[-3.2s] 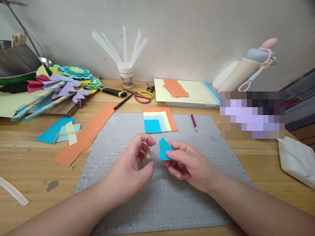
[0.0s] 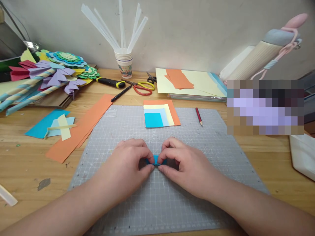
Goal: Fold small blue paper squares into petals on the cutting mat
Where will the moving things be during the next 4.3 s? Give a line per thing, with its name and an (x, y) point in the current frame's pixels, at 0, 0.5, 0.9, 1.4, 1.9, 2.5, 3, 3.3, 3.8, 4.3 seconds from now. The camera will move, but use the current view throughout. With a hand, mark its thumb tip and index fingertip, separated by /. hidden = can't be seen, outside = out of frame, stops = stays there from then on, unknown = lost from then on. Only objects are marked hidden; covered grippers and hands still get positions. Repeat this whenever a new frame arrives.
left hand: (153, 163)/(158, 168) (152, 164)/(157, 168) (155, 162)/(154, 169) (155, 158)/(153, 163) (156, 157)/(153, 161) (143, 152)/(161, 161) (143, 152)/(161, 161) (142, 153)/(160, 162) (141, 154)/(159, 162) (141, 156)/(161, 162)
right hand: (168, 166)/(165, 166) (167, 167)/(163, 167) (167, 164)/(168, 167) (168, 160)/(170, 166) (167, 159)/(170, 166) (171, 160)/(170, 167) (163, 173)/(159, 170) (155, 191)/(152, 182) (168, 168)/(174, 187) (170, 160)/(177, 171)

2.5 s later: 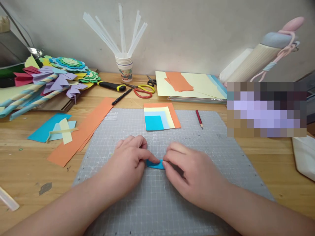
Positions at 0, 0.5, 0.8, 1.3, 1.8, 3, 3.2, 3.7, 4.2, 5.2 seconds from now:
small folded blue paper: (156, 165) (156, 165) (157, 165) (157, 165) (157, 165) (162, 173) (162, 175) (160, 169) (163, 169) (165, 169)
left hand: (145, 155)/(162, 164) (144, 155)/(162, 164) (143, 156)/(161, 165) (142, 157)/(160, 165) (142, 160)/(162, 165) (161, 163)/(161, 168) (160, 168)/(159, 172) (163, 161)/(159, 168) (163, 163)/(159, 170) (166, 163)/(163, 172)
right hand: (172, 163)/(171, 171) (164, 176)/(160, 173) (157, 195)/(153, 186) (169, 172)/(175, 190) (172, 163)/(179, 174) (169, 169)/(176, 177) (169, 172)/(177, 178) (168, 167)/(172, 174) (167, 164)/(171, 169) (169, 161)/(174, 170)

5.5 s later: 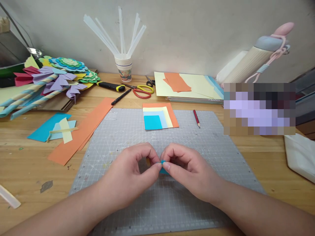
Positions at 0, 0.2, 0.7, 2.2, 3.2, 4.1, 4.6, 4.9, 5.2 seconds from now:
small folded blue paper: (163, 167) (164, 170) (163, 163) (163, 163) (160, 163) (162, 162) (167, 158) (169, 158) (171, 157)
left hand: (164, 163)/(161, 170) (164, 167)/(162, 173) (162, 156)/(161, 160) (166, 160)/(163, 163) (165, 156)/(161, 164) (165, 158)/(159, 166) (165, 157)/(162, 163) (165, 158)/(164, 164) (165, 156)/(166, 163)
right hand: (168, 164)/(172, 168) (169, 166)/(176, 172) (172, 158)/(177, 167) (171, 160)/(175, 169) (168, 161)/(174, 169) (166, 164)/(170, 170) (168, 156)/(173, 164) (167, 158)/(174, 165) (169, 159)/(179, 164)

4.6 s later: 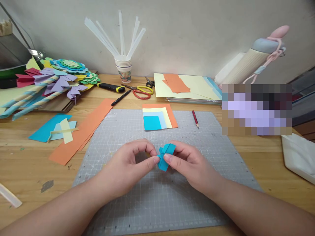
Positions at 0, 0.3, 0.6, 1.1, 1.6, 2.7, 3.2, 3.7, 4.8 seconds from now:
left hand: (163, 157)/(161, 163) (164, 157)/(163, 163) (164, 156)/(165, 162) (167, 158)/(164, 163) (166, 160)/(164, 164) (166, 156)/(164, 165) (164, 156)/(162, 165) (165, 158)/(162, 165) (161, 164)/(162, 169)
right hand: (166, 156)/(171, 164) (165, 158)/(172, 164) (167, 159)/(177, 164) (167, 161)/(177, 166) (168, 161)/(179, 167) (168, 159)/(180, 168) (167, 162)/(181, 171) (168, 163)/(177, 170) (167, 166)/(175, 174)

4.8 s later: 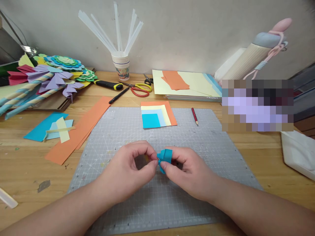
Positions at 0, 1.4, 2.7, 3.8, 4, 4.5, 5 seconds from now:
small folded blue paper: (164, 160) (167, 158) (166, 164) (167, 163) (167, 164) (165, 166) (164, 167)
left hand: (159, 162)/(160, 167) (166, 157)/(164, 164) (163, 159)/(160, 165) (166, 161)/(162, 166) (166, 164)/(164, 167) (166, 166)/(161, 168) (164, 167)/(159, 169)
right hand: (166, 164)/(174, 172) (167, 160)/(170, 170) (165, 162)/(176, 174) (167, 163)/(180, 174) (167, 164)/(180, 173) (167, 166)/(178, 176) (165, 168)/(176, 178)

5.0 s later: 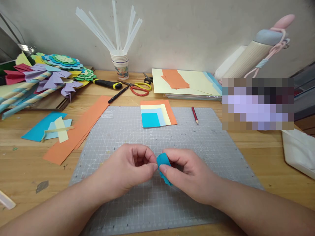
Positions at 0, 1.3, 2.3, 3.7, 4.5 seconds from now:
small folded blue paper: (164, 167) (162, 169) (164, 161) (163, 169) (174, 157)
left hand: (164, 166)/(159, 169) (157, 169)/(156, 172) (165, 154)/(162, 161) (163, 157)/(157, 172) (164, 144)/(165, 136)
right hand: (165, 168)/(176, 178) (166, 170)/(177, 180) (166, 158)/(175, 171) (162, 164)/(172, 176) (175, 148)/(181, 164)

